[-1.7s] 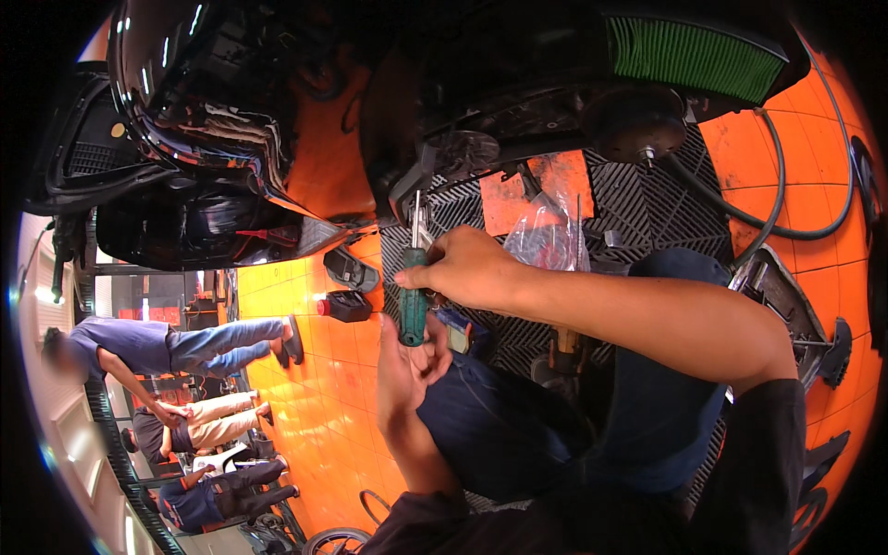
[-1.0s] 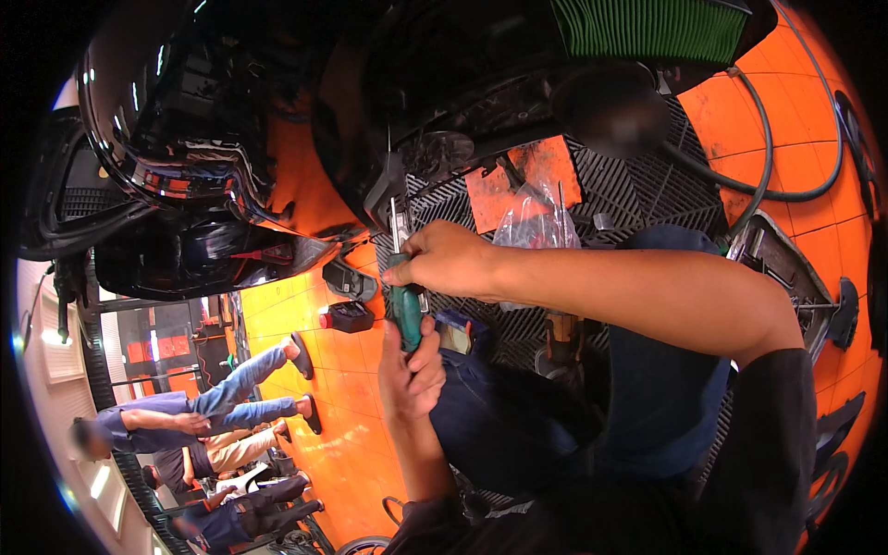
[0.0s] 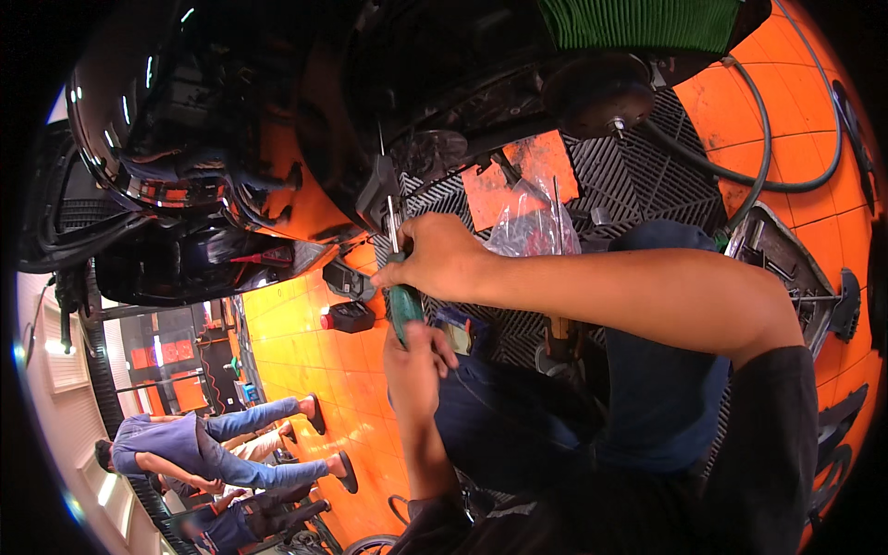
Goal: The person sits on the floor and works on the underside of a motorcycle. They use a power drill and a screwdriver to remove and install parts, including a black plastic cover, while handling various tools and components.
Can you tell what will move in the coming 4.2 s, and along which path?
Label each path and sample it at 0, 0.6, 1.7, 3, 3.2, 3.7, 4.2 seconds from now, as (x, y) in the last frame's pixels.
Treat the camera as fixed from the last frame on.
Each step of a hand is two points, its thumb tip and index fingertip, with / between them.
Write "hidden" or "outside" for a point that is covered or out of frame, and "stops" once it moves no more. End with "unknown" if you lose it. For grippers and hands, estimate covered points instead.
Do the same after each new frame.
left hand: (407, 315)/(431, 330) (406, 310)/(434, 332) (416, 317)/(397, 319) (393, 309)/(419, 322) (388, 309)/(416, 328) stops
right hand: (382, 286)/(403, 265) (381, 293)/(418, 267) (381, 280)/(408, 259) (377, 278)/(409, 257) stops

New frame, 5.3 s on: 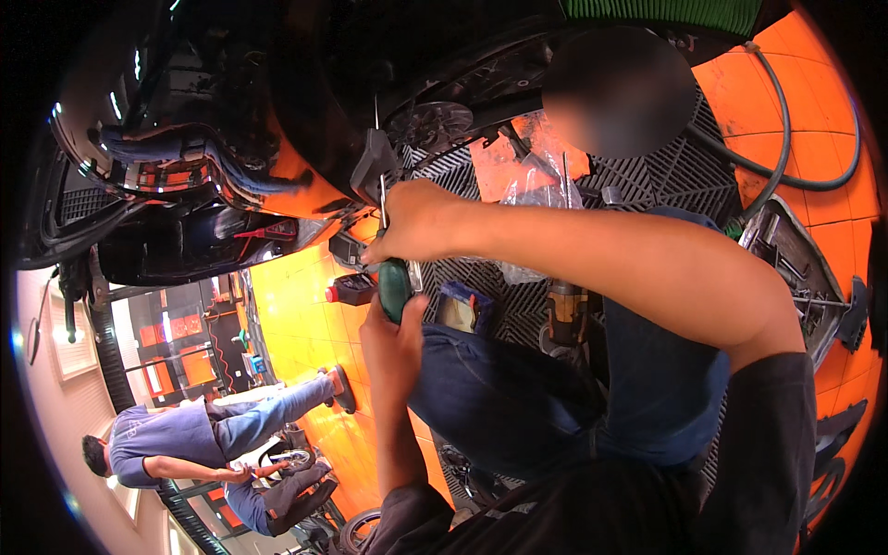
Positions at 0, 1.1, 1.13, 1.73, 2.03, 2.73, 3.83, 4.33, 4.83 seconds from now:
left hand: (408, 291)/(414, 309) (405, 284)/(406, 302) (418, 284)/(399, 299) (423, 296)/(420, 304) (421, 291)/(410, 287) (397, 297)/(409, 295) (409, 303)/(400, 301) (407, 298)/(402, 290) (399, 293)/(419, 296)
right hand: (370, 263)/(402, 240) (369, 260)/(405, 238) (368, 258)/(406, 236) (393, 253)/(420, 220) (411, 288)/(393, 278) (407, 285)/(404, 277) (389, 284)/(378, 279) (395, 290)/(398, 285) (392, 276)/(389, 269)

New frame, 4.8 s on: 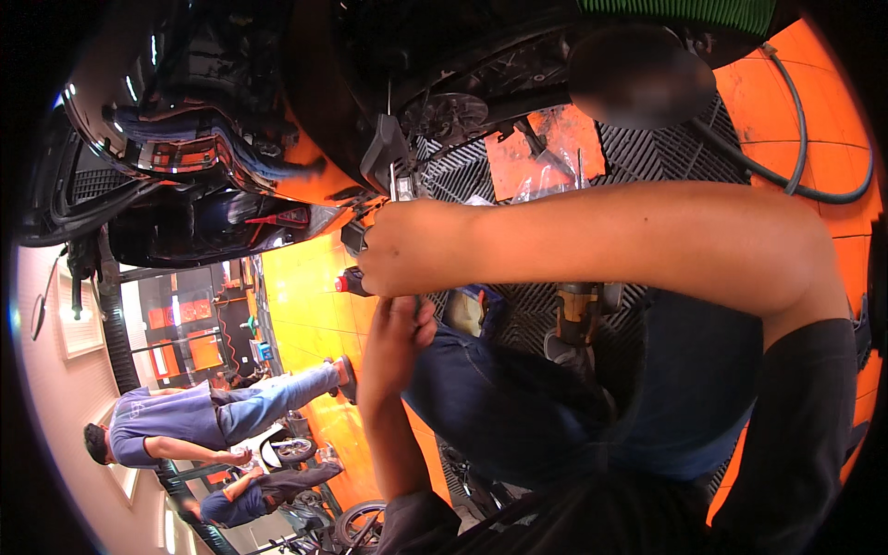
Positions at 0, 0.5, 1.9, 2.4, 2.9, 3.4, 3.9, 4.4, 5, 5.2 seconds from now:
left hand: (406, 284)/(427, 288) (391, 288)/(433, 295) (407, 282)/(397, 274) (386, 292)/(429, 290) (426, 281)/(394, 275) (394, 286)/(415, 276) (391, 281)/(418, 283) (409, 283)/(394, 282) (414, 276)/(401, 269) (399, 265)/(419, 275)
right hand: (400, 266)/(397, 259) (407, 268)/(403, 262) (397, 277)/(391, 272) (392, 280)/(384, 270) (399, 270)/(397, 266) (404, 272)/(393, 267) (396, 266)/(394, 262) (407, 273)/(399, 266) (400, 264)/(384, 254) (411, 237)/(399, 194)

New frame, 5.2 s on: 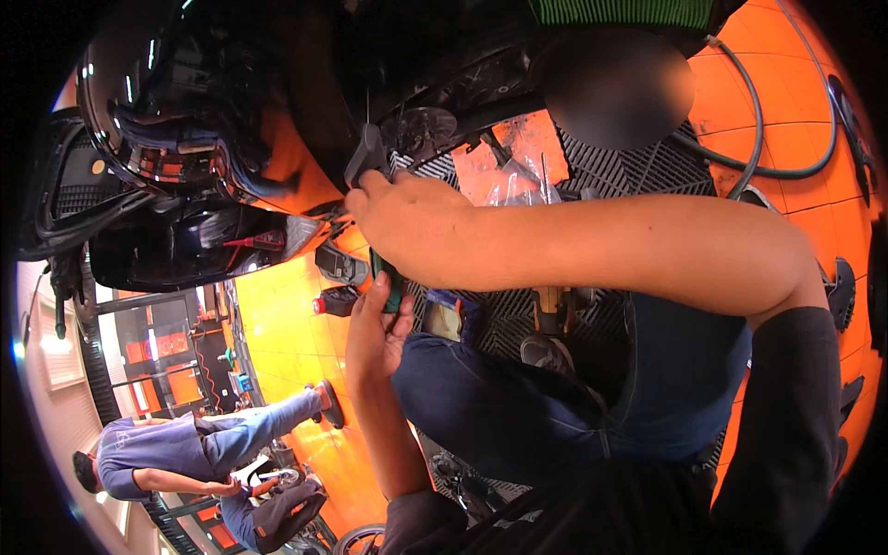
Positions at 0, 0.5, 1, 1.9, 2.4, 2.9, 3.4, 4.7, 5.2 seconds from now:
left hand: (380, 271)/(399, 281) (404, 274)/(380, 278) (372, 273)/(406, 295) (388, 263)/(399, 286) (381, 269)/(397, 287) (405, 273)/(370, 280) (350, 261)/(408, 292) (351, 262)/(413, 289) (361, 254)/(387, 261)
right hand: (391, 242)/(378, 202) (350, 253)/(422, 284) (362, 246)/(395, 246) (380, 71)/(342, 48) (382, 66)/(346, 43) (381, 67)/(345, 39) (382, 67)/(352, 40) (385, 63)/(350, 37) (383, 69)/(345, 36)

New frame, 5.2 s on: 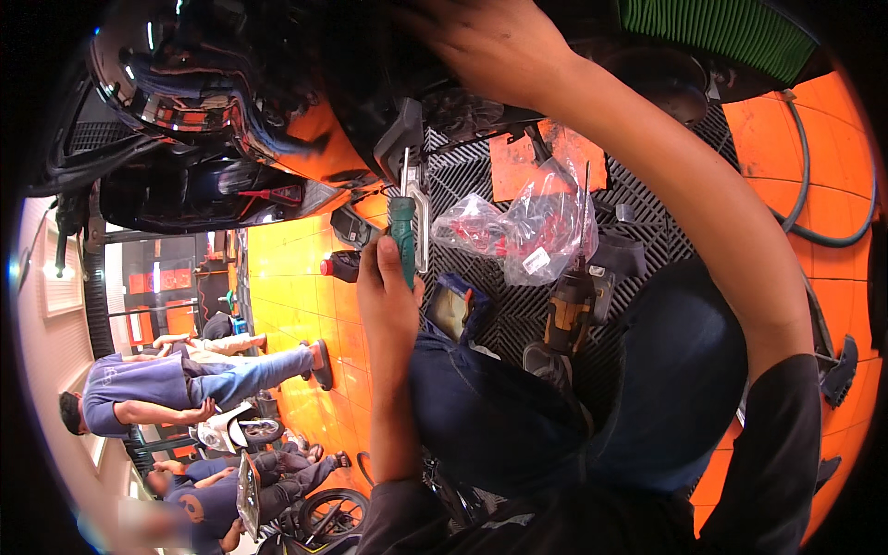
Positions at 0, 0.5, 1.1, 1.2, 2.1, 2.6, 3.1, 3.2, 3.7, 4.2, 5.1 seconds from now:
left hand: (378, 234)/(405, 243) (391, 269)/(405, 248) (416, 261)/(377, 247) (394, 272)/(390, 274) (418, 276)/(390, 258) (417, 270)/(388, 264) (400, 268)/(434, 283) (396, 269)/(435, 281) (414, 267)/(419, 269) (414, 263)/(408, 264) (426, 258)/(417, 259)
right hand: (435, 40)/outside (399, 269)/(378, 251) (402, 250)/(404, 246) (402, 245)/(406, 241) (402, 255)/(398, 251) (416, 258)/(402, 249) (427, 250)/(403, 243) (425, 249)/(403, 242) (423, 265)/(397, 255) (432, 259)/(417, 252) (439, 254)/(417, 247)

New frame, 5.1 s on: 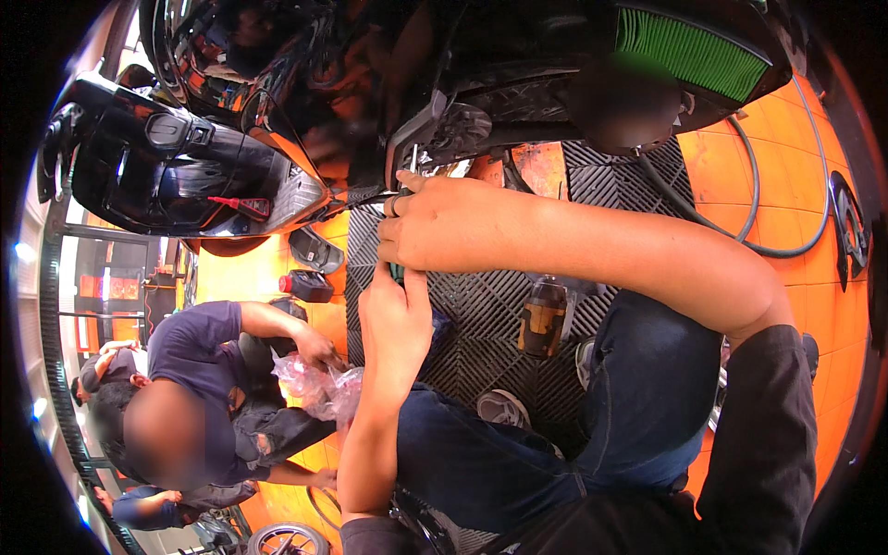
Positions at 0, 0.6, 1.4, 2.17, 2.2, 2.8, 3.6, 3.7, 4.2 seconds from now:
green-handled screwdriver: (404, 215) (404, 213) (282, 386) (756, 336) (755, 334) (746, 320) stops
black plastic cover: (820, 417) (820, 417) (820, 417) (820, 417) (820, 417) (771, 472) (738, 479) (745, 483) (812, 348)
left hand: (414, 257)/(399, 264) (419, 257)/(395, 257) (232, 402)/(253, 338) (352, 370)/(363, 358) (356, 368)/(366, 356) (409, 349)/(408, 343) (391, 347)/(393, 335) (388, 352)/(390, 342) (739, 166)/(697, 166)
right hand: (425, 255)/(403, 248) (420, 246)/(385, 241) (316, 403)/(267, 393) (752, 340)/(763, 320) (750, 339)/(761, 319) (754, 472)/(761, 505) (752, 472)/(753, 501) (762, 473)/(764, 503) (817, 342)/(856, 336)

